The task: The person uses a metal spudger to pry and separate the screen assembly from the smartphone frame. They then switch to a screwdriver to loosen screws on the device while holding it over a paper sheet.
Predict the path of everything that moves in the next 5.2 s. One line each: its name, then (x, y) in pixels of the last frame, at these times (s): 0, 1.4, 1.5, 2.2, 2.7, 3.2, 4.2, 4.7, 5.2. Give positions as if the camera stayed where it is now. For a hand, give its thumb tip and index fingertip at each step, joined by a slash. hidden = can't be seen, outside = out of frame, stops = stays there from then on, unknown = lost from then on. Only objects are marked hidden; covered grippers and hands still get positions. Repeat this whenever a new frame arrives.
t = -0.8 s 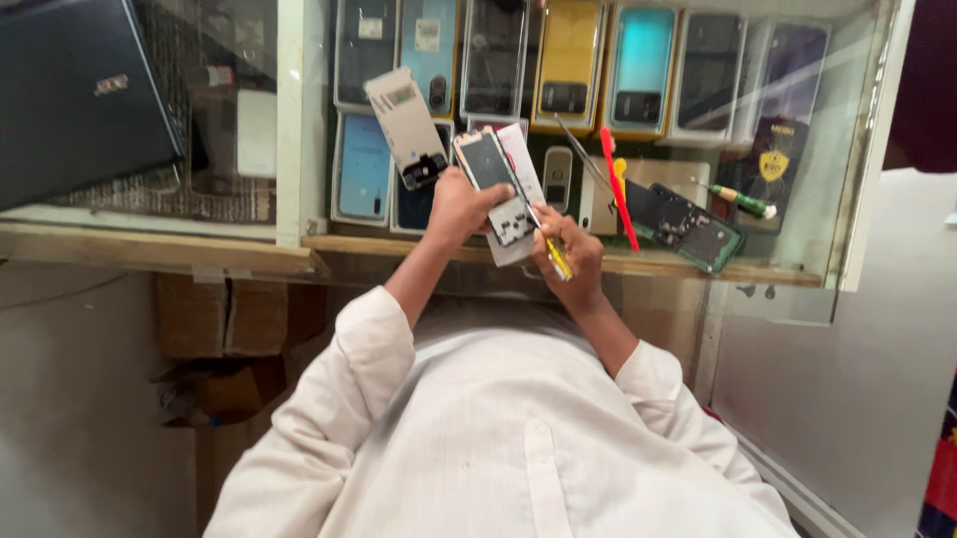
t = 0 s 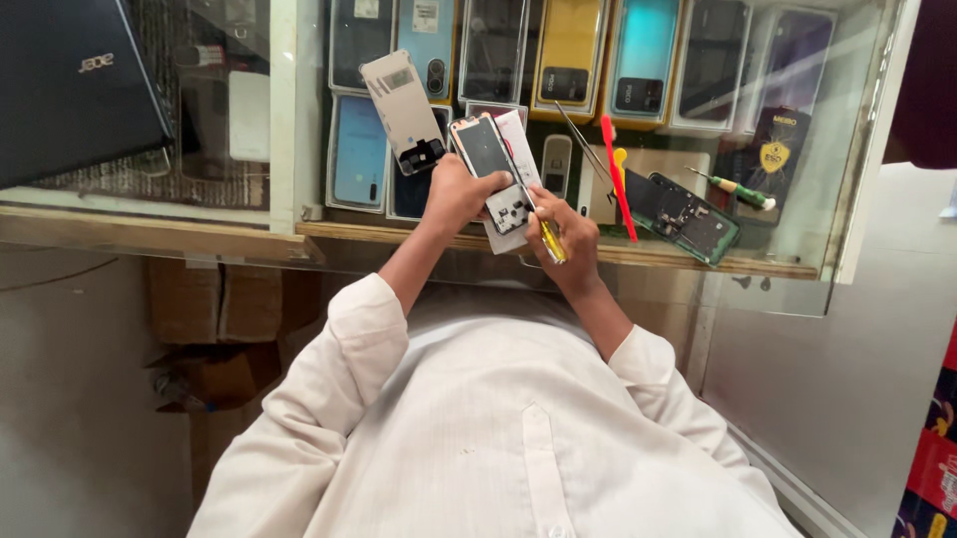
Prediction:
yellow-handled screwdriver: (547, 233) (547, 233) (544, 224) (539, 216) (541, 223) (536, 211) (533, 199) (526, 187) (529, 199)
right hand: (534, 215)/(540, 209) (530, 210)/(538, 206) (529, 209)/(537, 205) (525, 204)/(533, 199) (523, 202)/(531, 193) (521, 193)/(527, 184) (517, 179)/(525, 178) (512, 172)/(521, 165) (511, 174)/(518, 170)

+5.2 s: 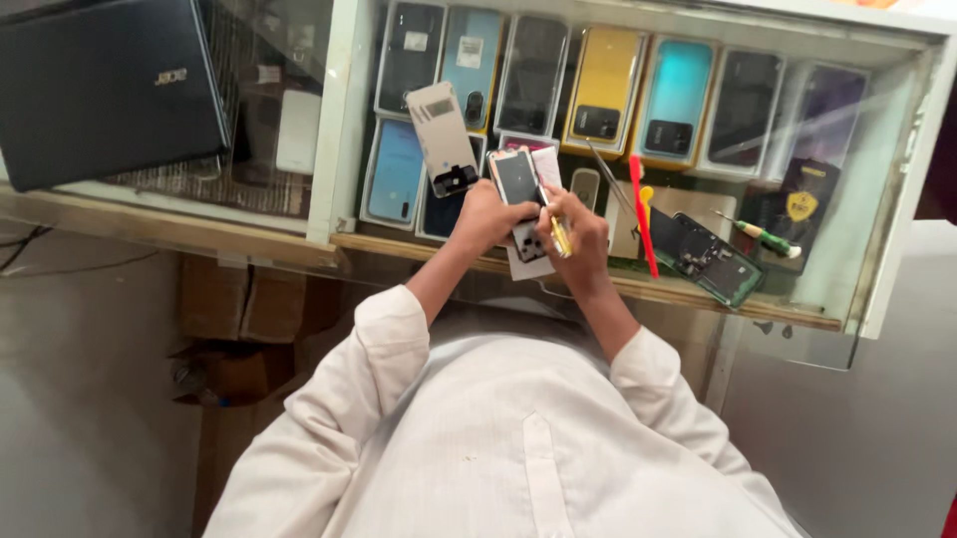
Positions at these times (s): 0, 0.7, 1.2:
yellow-handled screwdriver: (556, 229) (555, 225) (551, 202)

